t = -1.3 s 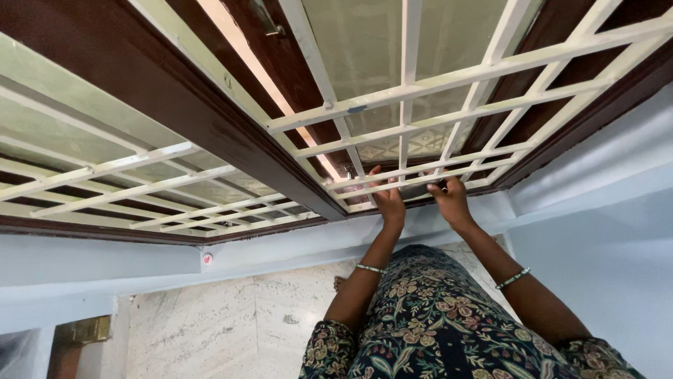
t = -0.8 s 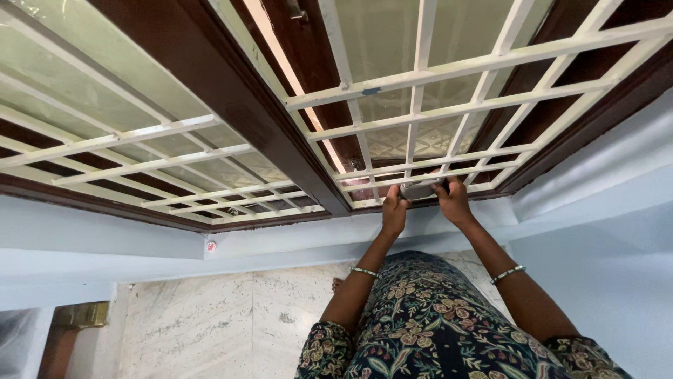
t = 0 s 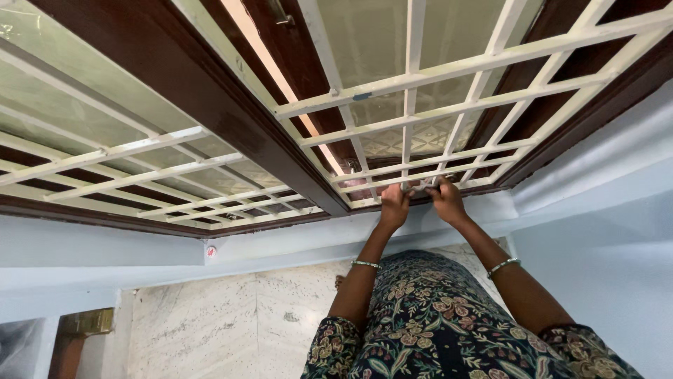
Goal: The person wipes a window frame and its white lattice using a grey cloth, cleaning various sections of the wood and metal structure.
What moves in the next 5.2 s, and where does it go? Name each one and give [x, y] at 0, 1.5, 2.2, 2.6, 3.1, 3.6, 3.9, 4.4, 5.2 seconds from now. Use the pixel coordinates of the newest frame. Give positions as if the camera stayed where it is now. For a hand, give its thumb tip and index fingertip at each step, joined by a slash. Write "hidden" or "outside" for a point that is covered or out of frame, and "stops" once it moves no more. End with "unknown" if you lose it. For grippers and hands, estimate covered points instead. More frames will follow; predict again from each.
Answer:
grey cleaning cloth: [419, 191] [446, 179] [447, 178] [448, 179] [461, 197] [384, 238] [345, 269] [301, 227] [303, 216]
left hand: [413, 190]/[408, 185] [426, 169]/[417, 164] [438, 178]/[434, 165] [435, 182]/[431, 183] [439, 221]/[436, 210] [364, 261]/[371, 244] [333, 278]/[339, 261] [278, 237]/[275, 228] [283, 217]/[277, 204]
right hand: [426, 186]/[429, 181] [462, 175]/[464, 164] [457, 172]/[456, 167] [456, 176]/[458, 173] [476, 186]/[479, 185] [440, 207]/[462, 194] [355, 270]/[350, 262] [329, 229]/[326, 222] [313, 213]/[316, 202]

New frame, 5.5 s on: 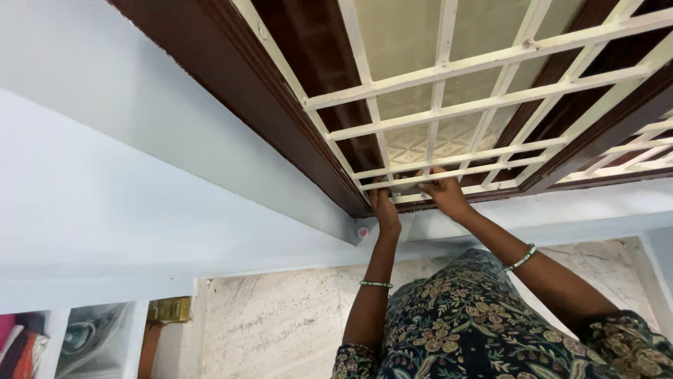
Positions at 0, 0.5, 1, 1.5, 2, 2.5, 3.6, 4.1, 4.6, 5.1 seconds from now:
grey cleaning cloth: [405, 189] [401, 181] [402, 189] [436, 196] [436, 186] [431, 189] [424, 203] [444, 180] [443, 185] [445, 186]
left hand: [385, 184]/[384, 173] [394, 185]/[386, 170] [394, 195]/[384, 189] [406, 203]/[404, 194] [412, 181]/[407, 166] [418, 190]/[421, 177] [412, 201]/[403, 198] [427, 194]/[414, 185] [434, 187]/[429, 182] [430, 187]/[428, 179]
right hand: [418, 186]/[418, 177] [411, 184]/[409, 178] [418, 180]/[419, 173] [464, 197]/[474, 199] [453, 180]/[455, 176] [445, 186]/[447, 182] [445, 207]/[448, 202] [465, 191]/[471, 182] [453, 181]/[457, 174] [459, 186]/[463, 179]

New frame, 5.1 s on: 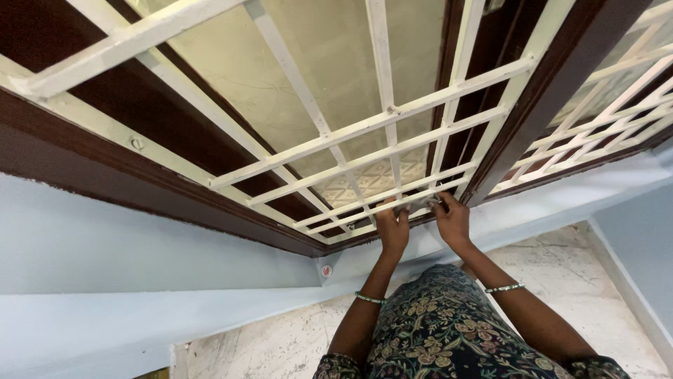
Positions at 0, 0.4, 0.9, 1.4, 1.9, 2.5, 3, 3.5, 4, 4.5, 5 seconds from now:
grey cleaning cloth: [419, 205] [410, 214] [354, 213] [359, 210] [394, 210] [415, 211] [353, 231] [337, 159] [359, 155] [505, 115] [355, 121]
left hand: [405, 208]/[401, 201] [391, 228]/[385, 224] [345, 222]/[348, 209] [348, 225]/[351, 215] [393, 224]/[393, 220] [404, 224]/[404, 213] [350, 256]/[350, 237] [318, 175]/[323, 160] [345, 164]/[346, 155] [483, 124]/[485, 113] [321, 143]/[313, 132]
right hand: [433, 203]/[435, 195] [431, 212]/[434, 206] [366, 220]/[356, 206] [368, 226]/[358, 213] [410, 217]/[408, 215] [426, 211]/[424, 206] [358, 238]/[350, 232] [366, 169]/[351, 150] [379, 157]/[369, 146] [540, 138]/[533, 130] [382, 125]/[374, 112]

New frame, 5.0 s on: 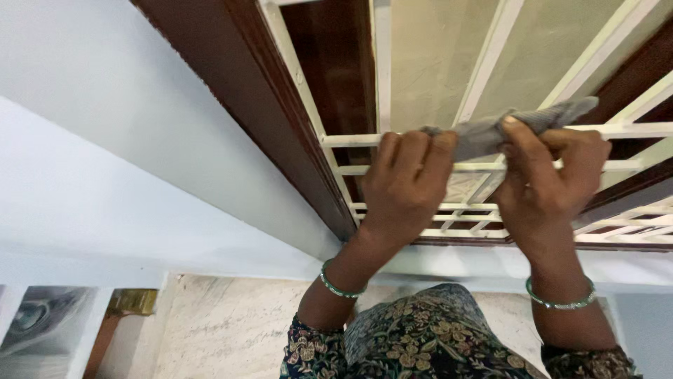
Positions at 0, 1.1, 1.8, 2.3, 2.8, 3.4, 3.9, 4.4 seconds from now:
grey cleaning cloth: [492, 133] [578, 81] outside outside outside outside [605, 181] [516, 215]
left hand: [444, 144]/[449, 131] [514, 88]/[540, 71] outside outside unknown
right hand: [512, 145]/[515, 130] [604, 98]/[623, 90] outside outside outside outside [596, 182]/[626, 187] [516, 219]/[522, 217]

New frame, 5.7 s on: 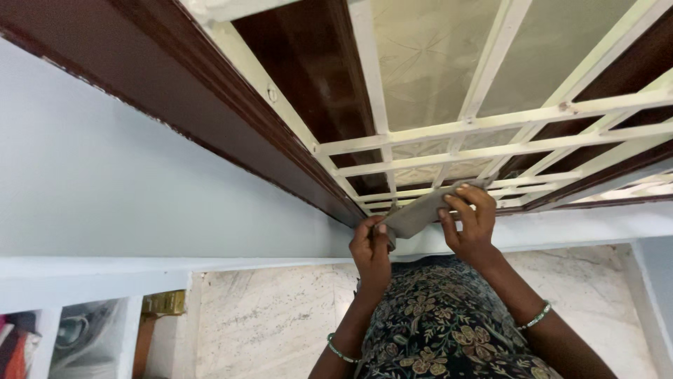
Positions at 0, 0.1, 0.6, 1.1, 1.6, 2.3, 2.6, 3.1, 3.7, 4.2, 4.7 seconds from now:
grey cleaning cloth: [417, 213] [404, 212] [407, 220] [324, 213] [372, 194] [350, 206] [327, 201] [363, 222] [312, 148] [347, 196] [321, 185]
left hand: [385, 225]/[387, 220] [370, 227]/[374, 223] [363, 233]/[369, 234] [334, 242]/[333, 231] [378, 207]/[375, 210] [373, 223]/[358, 213] [384, 233]/[351, 217] [408, 248]/[374, 226] [384, 201]/[340, 175] [406, 223]/[383, 199] [381, 217]/[347, 198]
right hand: [442, 208]/[449, 197] [425, 213]/[429, 201] [442, 214]/[433, 189] [329, 223]/[307, 205] [338, 192]/[337, 191] [361, 217]/[350, 201] [337, 219]/[317, 202] [389, 228]/[378, 220] [371, 166]/[344, 150] [368, 219]/[348, 200] [341, 210]/[321, 196]

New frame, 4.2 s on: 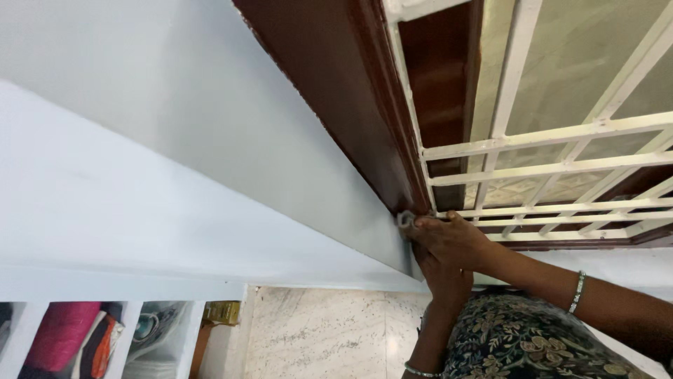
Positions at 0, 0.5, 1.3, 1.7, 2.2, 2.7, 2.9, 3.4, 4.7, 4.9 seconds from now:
grey cleaning cloth: [406, 221] [387, 207] [447, 158] [526, 184] [447, 200] [392, 189] [425, 195] [543, 195] [406, 171] [472, 157]
left hand: [466, 253]/[442, 227] [443, 243]/[412, 222] [453, 191]/[439, 177] [501, 203]/[494, 191] [385, 218]/[383, 208] [381, 209]/[379, 197] [411, 214]/[409, 203] [525, 222]/[533, 205] [387, 185]/[394, 175] [447, 174]/[453, 163]
right hand: [426, 245]/[408, 225] [407, 232]/[390, 217] [492, 175]/[467, 156] [575, 211]/[571, 184] [489, 202]/[486, 190] [409, 197]/[405, 192] [449, 210]/[440, 203] [566, 221]/[558, 204] [433, 188]/[425, 168] [491, 185]/[484, 159]

